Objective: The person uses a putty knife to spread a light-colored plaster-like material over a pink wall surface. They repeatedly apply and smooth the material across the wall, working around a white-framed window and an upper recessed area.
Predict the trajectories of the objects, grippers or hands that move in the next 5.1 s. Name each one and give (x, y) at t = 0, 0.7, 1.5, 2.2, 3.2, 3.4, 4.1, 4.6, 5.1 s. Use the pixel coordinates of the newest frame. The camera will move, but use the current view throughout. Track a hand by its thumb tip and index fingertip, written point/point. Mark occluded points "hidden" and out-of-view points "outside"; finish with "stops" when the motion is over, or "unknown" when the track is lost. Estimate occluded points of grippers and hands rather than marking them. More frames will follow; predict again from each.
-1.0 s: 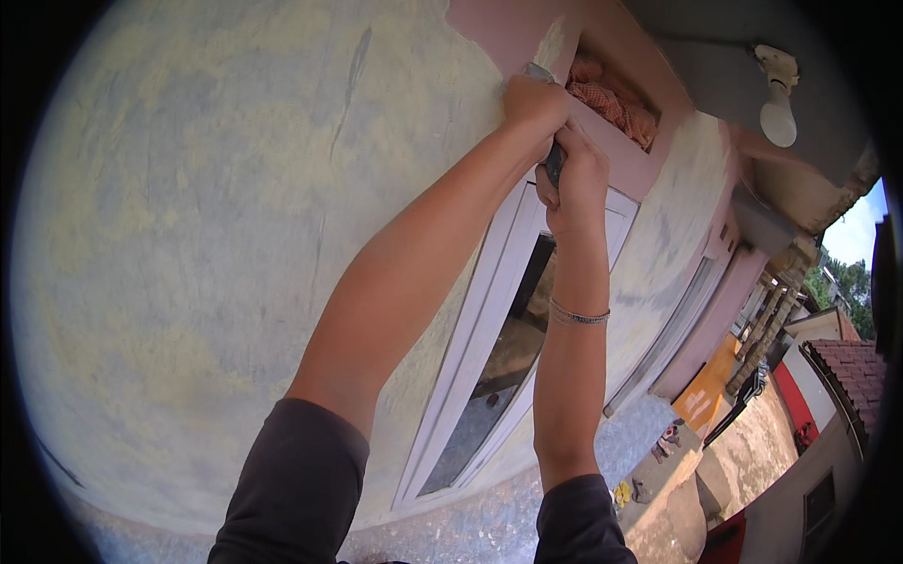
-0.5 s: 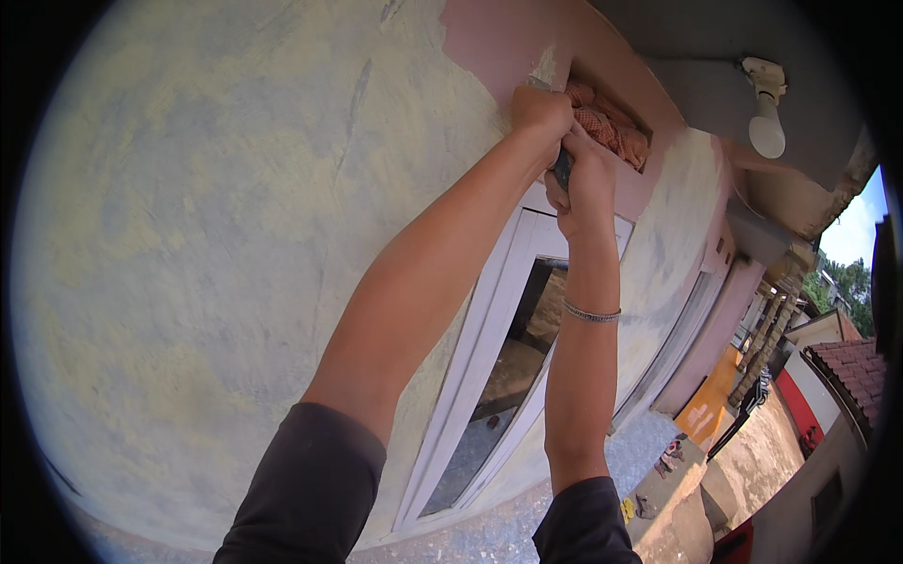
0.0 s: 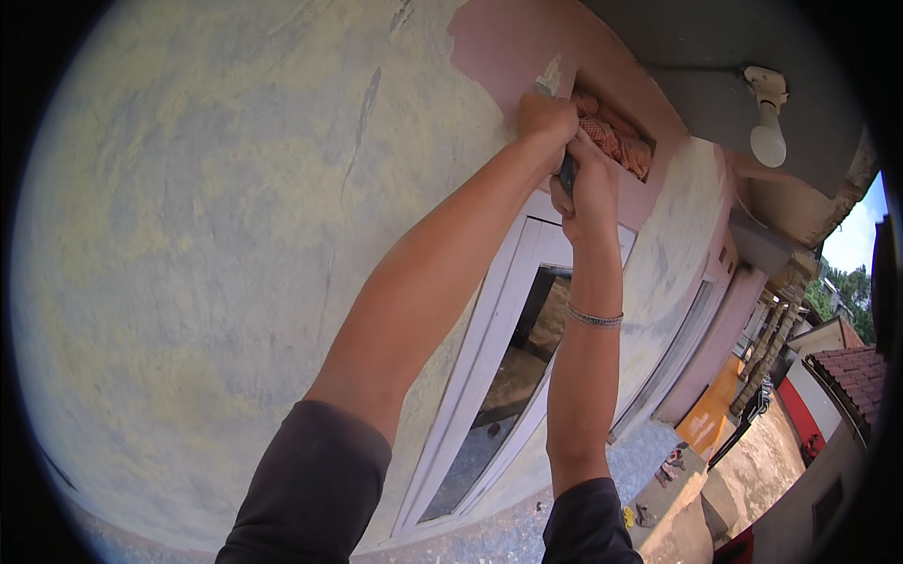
putty knife with dark handle: (567, 165) (572, 134) (581, 111) (585, 97) (517, 341) (532, 298) (572, 145) (573, 89) (576, 78)
left hand: (568, 108)/(569, 107) (570, 84)/(577, 92) (576, 61)/(582, 70) (582, 56)/(586, 60) (500, 321)/(510, 328) (325, 558)/(321, 552) (442, 273)/(456, 239) (359, 57)/(366, 23) (343, 72)/(350, 42)
right hand: (573, 136)/(554, 116) (580, 111)/(565, 94) (586, 89)/(571, 82) (593, 78)/(576, 68) (526, 374)/(507, 351) (447, 549)/(439, 536) (574, 171)/(578, 150) (576, 103)/(573, 102) (581, 84)/(580, 83)

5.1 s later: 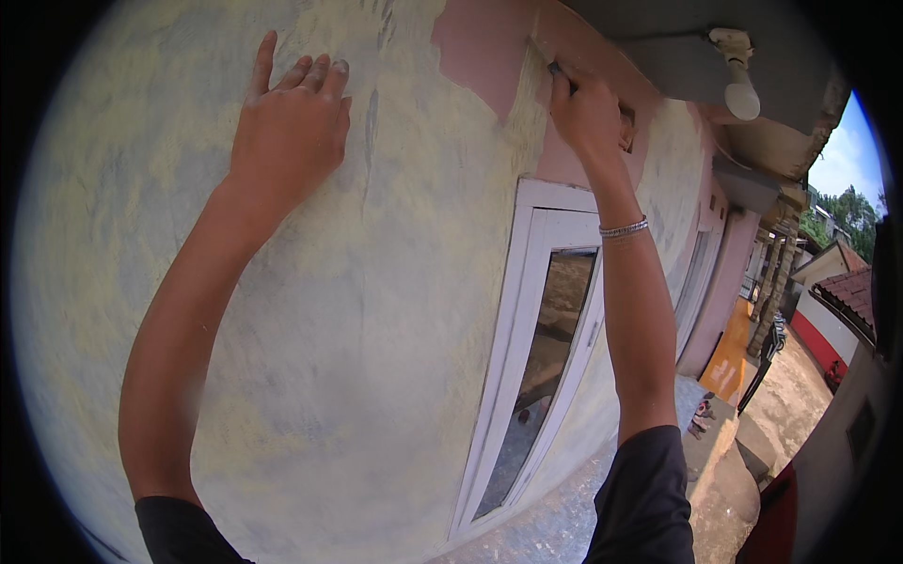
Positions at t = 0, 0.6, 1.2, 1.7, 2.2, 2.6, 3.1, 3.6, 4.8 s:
putty knife with dark handle: (555, 68) (559, 63) (562, 65) (556, 63) (560, 46) (555, 44) (557, 27) (561, 39) (556, 106)
right hand: (561, 73)/(559, 72) (565, 66)/(563, 65) (567, 61)/(565, 57) (559, 62)/(556, 65) (561, 57)/(560, 59) (556, 45)/(557, 46) (560, 31)/(562, 35) (562, 40)/(573, 44) (564, 120)/(561, 105)

